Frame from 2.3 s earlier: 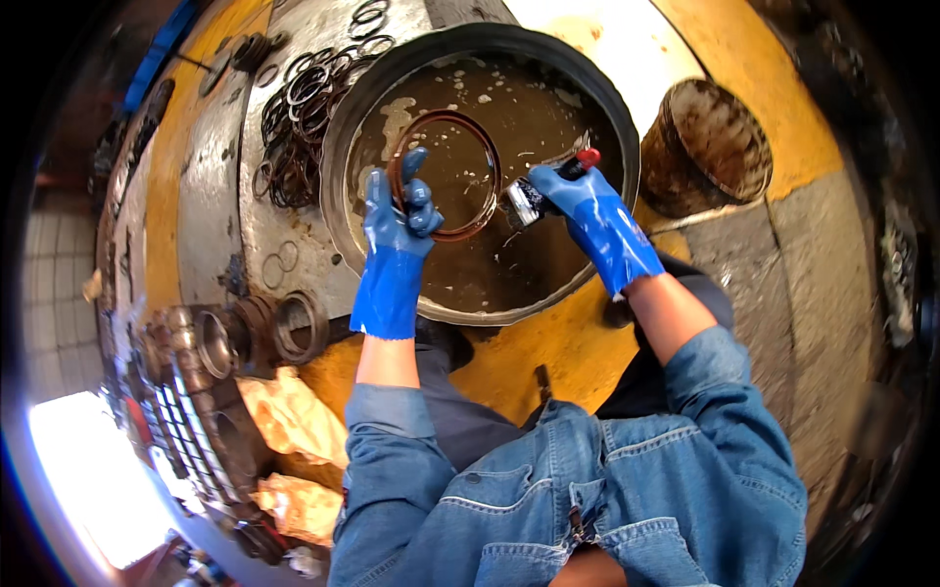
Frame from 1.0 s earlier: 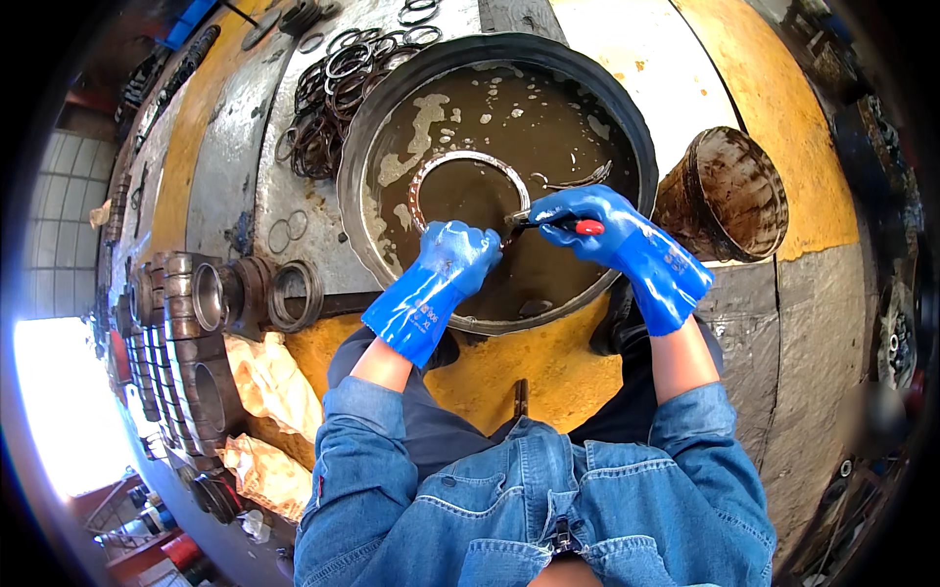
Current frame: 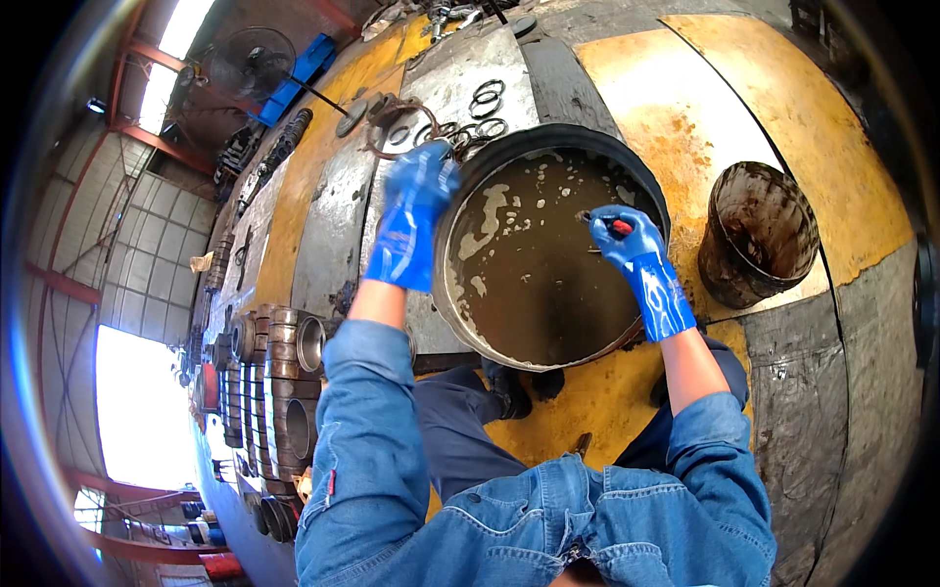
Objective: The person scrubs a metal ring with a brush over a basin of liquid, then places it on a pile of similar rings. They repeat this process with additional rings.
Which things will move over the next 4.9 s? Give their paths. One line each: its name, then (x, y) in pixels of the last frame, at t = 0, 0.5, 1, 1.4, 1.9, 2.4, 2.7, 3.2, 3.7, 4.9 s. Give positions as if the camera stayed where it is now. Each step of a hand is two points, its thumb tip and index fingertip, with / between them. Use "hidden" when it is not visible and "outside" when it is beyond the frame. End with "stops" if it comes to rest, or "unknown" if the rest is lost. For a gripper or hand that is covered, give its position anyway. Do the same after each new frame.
paintbrush with red-tipped black handle: (608, 223) (601, 300) (629, 298) (610, 300) (618, 301) (615, 300) (619, 300) stops
left hand: (459, 175)/(452, 154) (538, 311)/(532, 309) (561, 311)/(565, 312) (548, 329)/(552, 325) (547, 325)/(552, 321) (552, 324)/(555, 322) (545, 325)/(550, 326) (547, 330)/(555, 325) (548, 329)/(556, 325) (558, 316)/(561, 315)
right hand: (595, 225)/(594, 219) (586, 299)/(591, 297) (613, 301)/(625, 298) (606, 302)/(617, 297) (610, 299)/(621, 292) (607, 302)/(618, 294) (611, 302)/(621, 293) (610, 301)/(621, 293) (612, 301)/(622, 294) (615, 297)/(627, 290)

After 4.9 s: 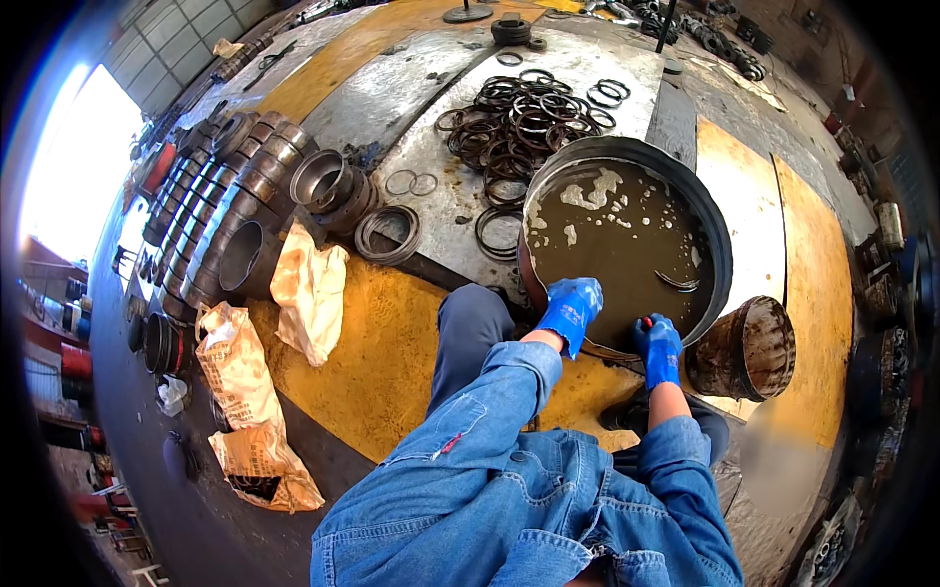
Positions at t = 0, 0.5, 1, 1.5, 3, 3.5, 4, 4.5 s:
paintbrush with red-tipped black handle: (645, 324) (647, 325) (639, 320) (603, 322) (634, 262) (658, 278) (653, 262) (651, 291)
reddish-brown metal ring: hidden hidden hidden hidden (592, 278) (605, 266) (603, 269) (610, 257)
left hand: (584, 306)/(586, 307) (586, 308)/(588, 310) (599, 295)/(592, 291) (612, 281)/(603, 279) (593, 264)/(592, 263) (600, 248)/(593, 250) (595, 263)/(597, 246) (598, 244)/(598, 237)
right hand: (642, 323)/(650, 324) (645, 324)/(653, 324) (637, 324)/(643, 323) (617, 337)/(617, 331) (631, 255)/(621, 255) (661, 267)/(654, 274) (659, 248)/(647, 253) (650, 280)/(640, 290)

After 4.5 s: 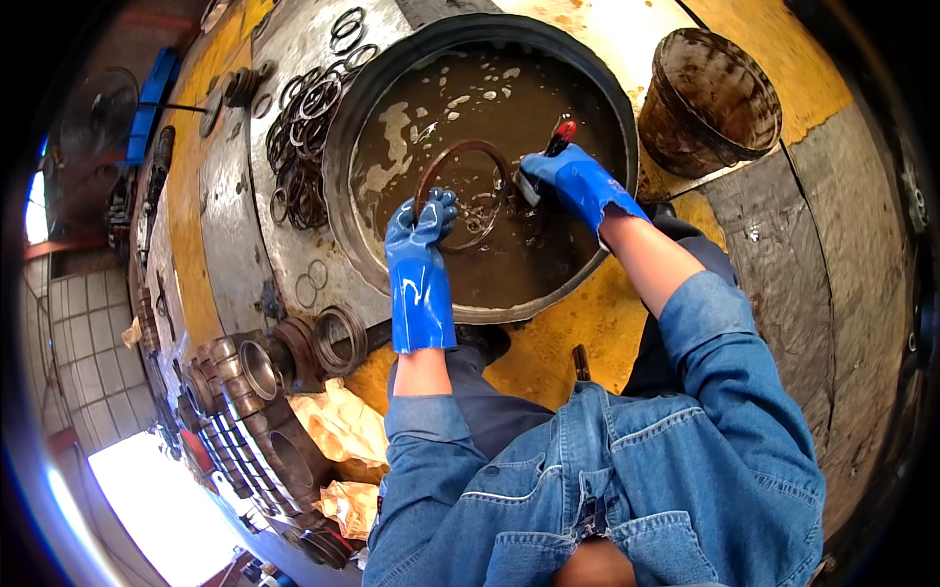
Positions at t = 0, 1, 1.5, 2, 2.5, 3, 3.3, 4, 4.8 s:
paintbrush with red-tipped black handle: (542, 166) (506, 253) (539, 169) (527, 170) (548, 164) (498, 155) (533, 156) (469, 190) (483, 192)
reddish-brown metal ring: (464, 195) (451, 202) (428, 205) (431, 203) (462, 222) (478, 223) (469, 214) (460, 207) (462, 211)
left hand: (437, 203)/(433, 192) (423, 200)/(437, 192) (378, 219)/(392, 210) (371, 216)/(375, 211) (426, 205)/(434, 209) (438, 196)/(445, 202) (428, 197)/(437, 204) (409, 202)/(440, 191) (410, 204)/(437, 197)
right hand: (526, 163)/(532, 175) (511, 257)/(493, 251) (525, 171)/(524, 175) (530, 154)/(519, 153) (536, 153)/(532, 164) (500, 133)/(492, 145) (534, 144)/(531, 163) (471, 177)/(466, 193) (482, 181)/(488, 195)

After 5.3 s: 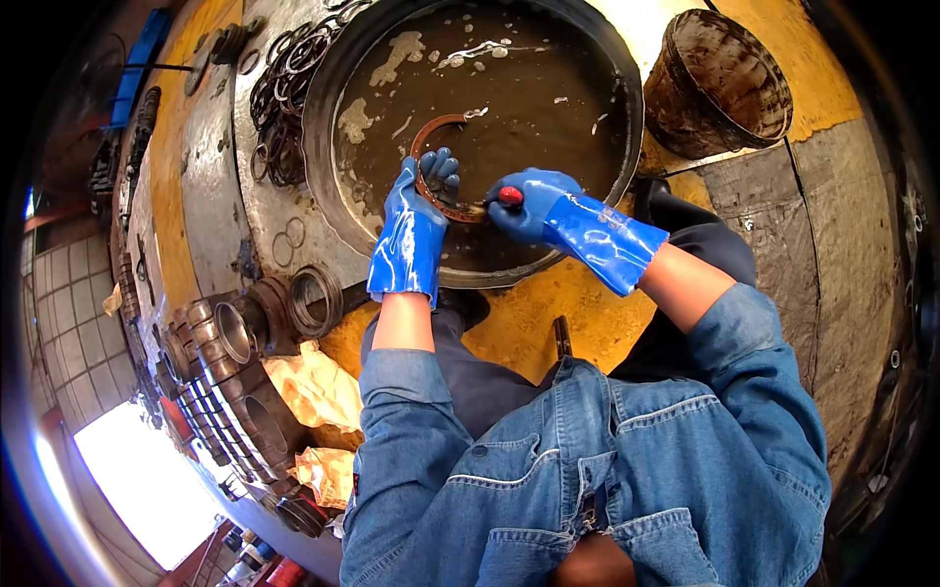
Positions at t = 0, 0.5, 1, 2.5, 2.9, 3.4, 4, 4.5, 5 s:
paintbrush with red-tipped black handle: (496, 203) (490, 190) (479, 172) (522, 128) (481, 199) (479, 169) (501, 173) (499, 143) (495, 185)
reddish-brown metal ring: (454, 169) (453, 168) (451, 166) (431, 158) (442, 160) (455, 171) (456, 163) (457, 159) (453, 152)
left hand: (400, 158)/(427, 153) (401, 158)/(426, 154) (400, 154)/(425, 149) (370, 152)/(403, 153) (396, 150)/(425, 159) (413, 148)/(438, 163) (422, 147)/(450, 160) (421, 145)/(451, 159) (419, 144)/(442, 154)
right hand: (494, 204)/(495, 201) (486, 193)/(493, 199) (471, 178)/(472, 186) (520, 129)/(516, 125) (474, 187)/(480, 200) (484, 168)/(456, 142) (494, 184)/(500, 186) (499, 145)/(486, 125) (489, 178)/(487, 183)

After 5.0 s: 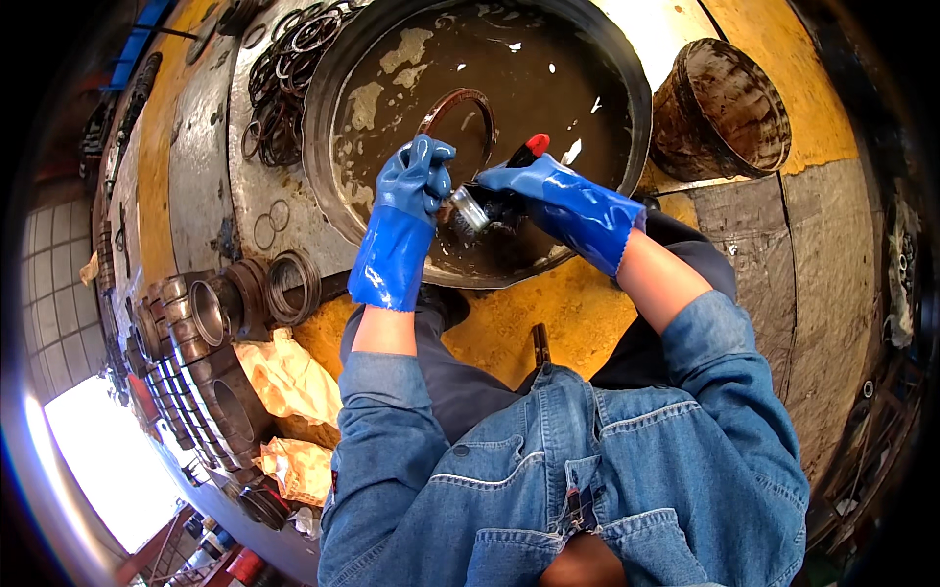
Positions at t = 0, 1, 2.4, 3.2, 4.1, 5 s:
paintbrush with red-tipped black handle: (492, 188) (522, 165) (505, 172) (525, 131) (499, 164) (491, 184)
reddish-brown metal ring: (455, 150) (477, 167) (460, 141) (470, 139) (453, 162) (456, 152)
left hand: (423, 137)/(444, 150) (488, 173)/(465, 128) (444, 134)/(454, 133) (463, 130)/(476, 138) (430, 139)/(443, 140) (427, 135)/(439, 136)
right hand: (487, 180)/(483, 185) (526, 166)/(526, 153) (486, 174)/(480, 179) (517, 135)/(516, 123) (498, 161)/(492, 149) (491, 167)/(484, 184)

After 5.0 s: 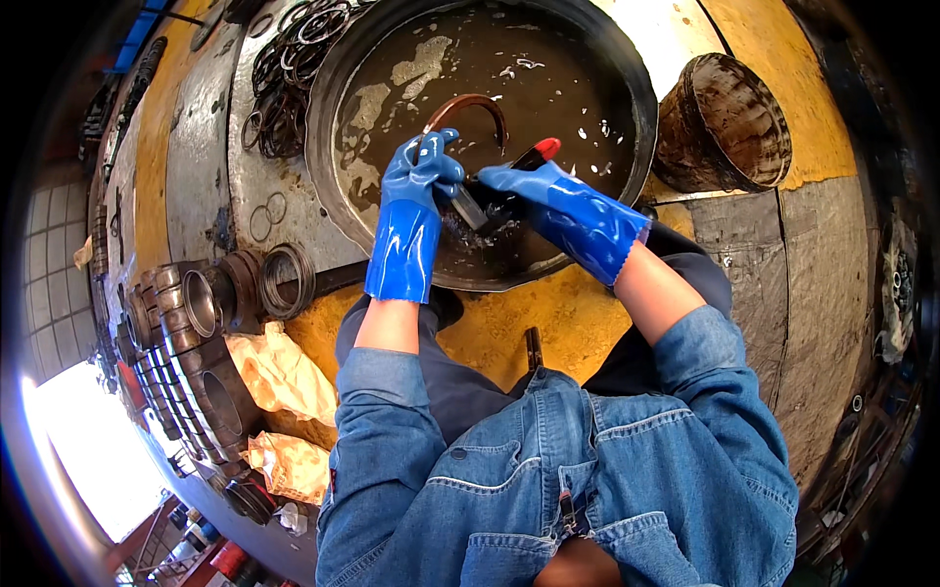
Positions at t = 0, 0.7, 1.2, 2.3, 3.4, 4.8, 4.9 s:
paintbrush with red-tipped black handle: (496, 186) (535, 157) (534, 155) (489, 186) (503, 172) (493, 185) (476, 199)
reddish-brown metal ring: (463, 153) (458, 145) (488, 159) (471, 149) (456, 154) (466, 208) (453, 223)
left hand: (435, 133)/(447, 135) (427, 135)/(403, 113) (472, 163)/(458, 154) (432, 132)/(435, 131) (419, 135)/(423, 134) (426, 148)/(437, 150) (441, 160)/(441, 161)
right hand: (497, 169)/(490, 185) (515, 166)/(527, 165) (522, 161)/(532, 154) (470, 182)/(474, 192) (492, 173)/(499, 183) (478, 200)/(475, 193) (461, 210)/(458, 202)

